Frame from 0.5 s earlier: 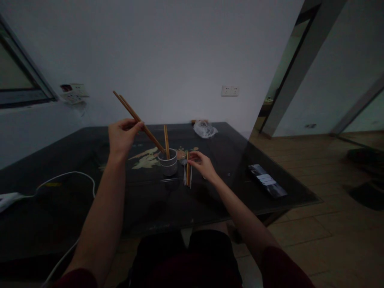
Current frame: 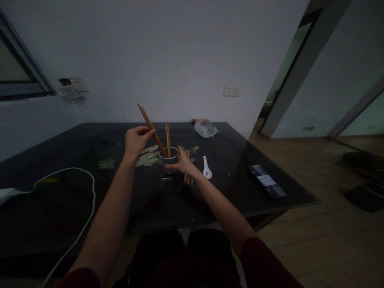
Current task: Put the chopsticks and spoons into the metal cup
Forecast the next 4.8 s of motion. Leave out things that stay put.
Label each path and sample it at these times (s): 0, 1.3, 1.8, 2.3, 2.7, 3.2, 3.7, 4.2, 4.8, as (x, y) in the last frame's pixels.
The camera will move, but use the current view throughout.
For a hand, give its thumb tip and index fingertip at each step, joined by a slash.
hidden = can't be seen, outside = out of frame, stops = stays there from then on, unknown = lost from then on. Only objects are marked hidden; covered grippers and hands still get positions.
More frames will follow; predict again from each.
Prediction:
pair of wooden chopsticks: (153, 132) (165, 143) stops
left hand: (155, 131)/(154, 131) (166, 142)/(165, 143) (165, 143)/(165, 144) stops

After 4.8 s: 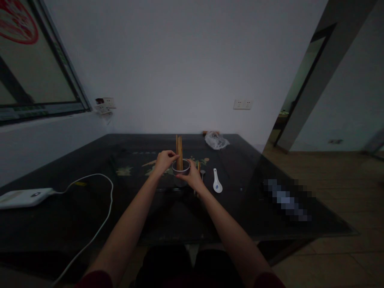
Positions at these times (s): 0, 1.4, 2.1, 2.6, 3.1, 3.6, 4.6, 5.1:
left hand: (179, 156)/(177, 158) (171, 164)/(172, 163) (166, 162)/(167, 158) (195, 196)/(199, 194) stops
right hand: (177, 176)/(185, 159) (177, 178)/(185, 159) (189, 174)/(193, 158) (199, 176)/(197, 177) (198, 179)/(197, 180) (197, 179)/(195, 179) (203, 177)/(203, 178) (199, 176)/(202, 176)

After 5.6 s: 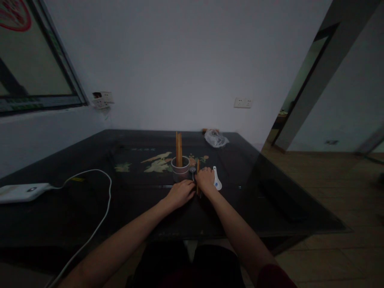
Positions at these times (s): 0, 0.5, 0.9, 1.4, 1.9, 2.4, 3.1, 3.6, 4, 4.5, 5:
pair of wooden chopsticks: (198, 177) (198, 176) (201, 170) (198, 165) (193, 161) (202, 168) (195, 170) stops
left hand: (194, 192)/(195, 189) (195, 193)/(197, 189) (195, 193)/(198, 188) (195, 180)/(198, 178) (196, 178)/(195, 179) (199, 189)/(200, 190) (195, 182)/(195, 181) (195, 183)/(196, 182) (195, 182)/(195, 182) (181, 169)/(183, 168) (184, 172)/(174, 158)
right hand: (198, 173)/(201, 173) (198, 173)/(201, 174) (200, 168)/(203, 171) (197, 164)/(198, 170) (192, 166)/(192, 169) (202, 160)/(199, 160) (193, 167)/(193, 168) (193, 168)/(192, 166) (193, 168)/(193, 167) (194, 166)/(194, 165) (194, 166)/(195, 165)

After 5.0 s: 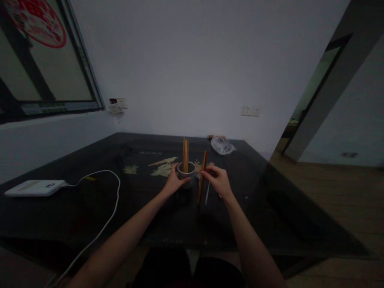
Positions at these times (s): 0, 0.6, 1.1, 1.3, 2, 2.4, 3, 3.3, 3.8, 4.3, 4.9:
pair of wooden chopsticks: (203, 176) (206, 143) (193, 152) (193, 154) (191, 157) (190, 158) (190, 158) (191, 158) hidden hidden (190, 158)
right hand: (201, 172)/(201, 171) (205, 137)/(205, 139) (191, 148)/(192, 149) (191, 151)/(192, 152) (190, 154)/(191, 155) stops

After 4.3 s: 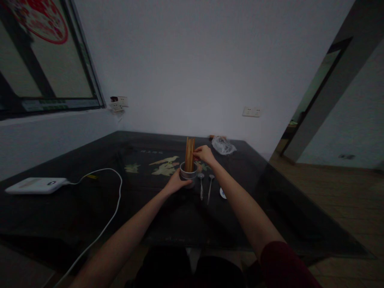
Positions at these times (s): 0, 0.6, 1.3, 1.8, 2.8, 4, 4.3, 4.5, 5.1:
large metal spoon: (202, 186) (202, 186) (202, 186) (202, 186) (202, 186) (204, 182) (204, 182) (204, 182) (206, 179)
left hand: (192, 181)/(187, 167) (192, 181)/(187, 167) (192, 181)/(187, 166) (191, 177)/(184, 162) (206, 188)/(205, 184) (203, 189)/(201, 185) (201, 186)/(201, 184) (202, 188)/(201, 186) (206, 187)/(204, 187)

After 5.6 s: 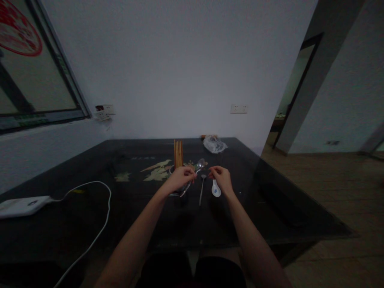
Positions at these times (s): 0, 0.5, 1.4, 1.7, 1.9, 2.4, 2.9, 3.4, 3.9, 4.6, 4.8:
large metal spoon: (194, 176) (164, 158) (170, 161) (171, 162) (171, 164) (172, 165) (174, 168) stops
left hand: (196, 175)/(194, 179) (167, 153)/(167, 156) (173, 158)/(172, 159) (174, 160)/(173, 159) (174, 161)/(173, 161) (174, 162)/(173, 162) (175, 165)/(174, 167) (171, 161)/(168, 161) (166, 165)/(167, 164) (165, 170)/(166, 169) (165, 171)/(165, 170)
right hand: (211, 169)/(209, 170) (193, 169)/(192, 167) (176, 185)/(184, 166) (175, 185)/(183, 167) (176, 185)/(184, 167) (176, 184)/(184, 168) (177, 184)/(184, 167) (177, 184)/(184, 168) (177, 186)/(184, 167) (184, 187)/(188, 168) (190, 181)/(193, 171)

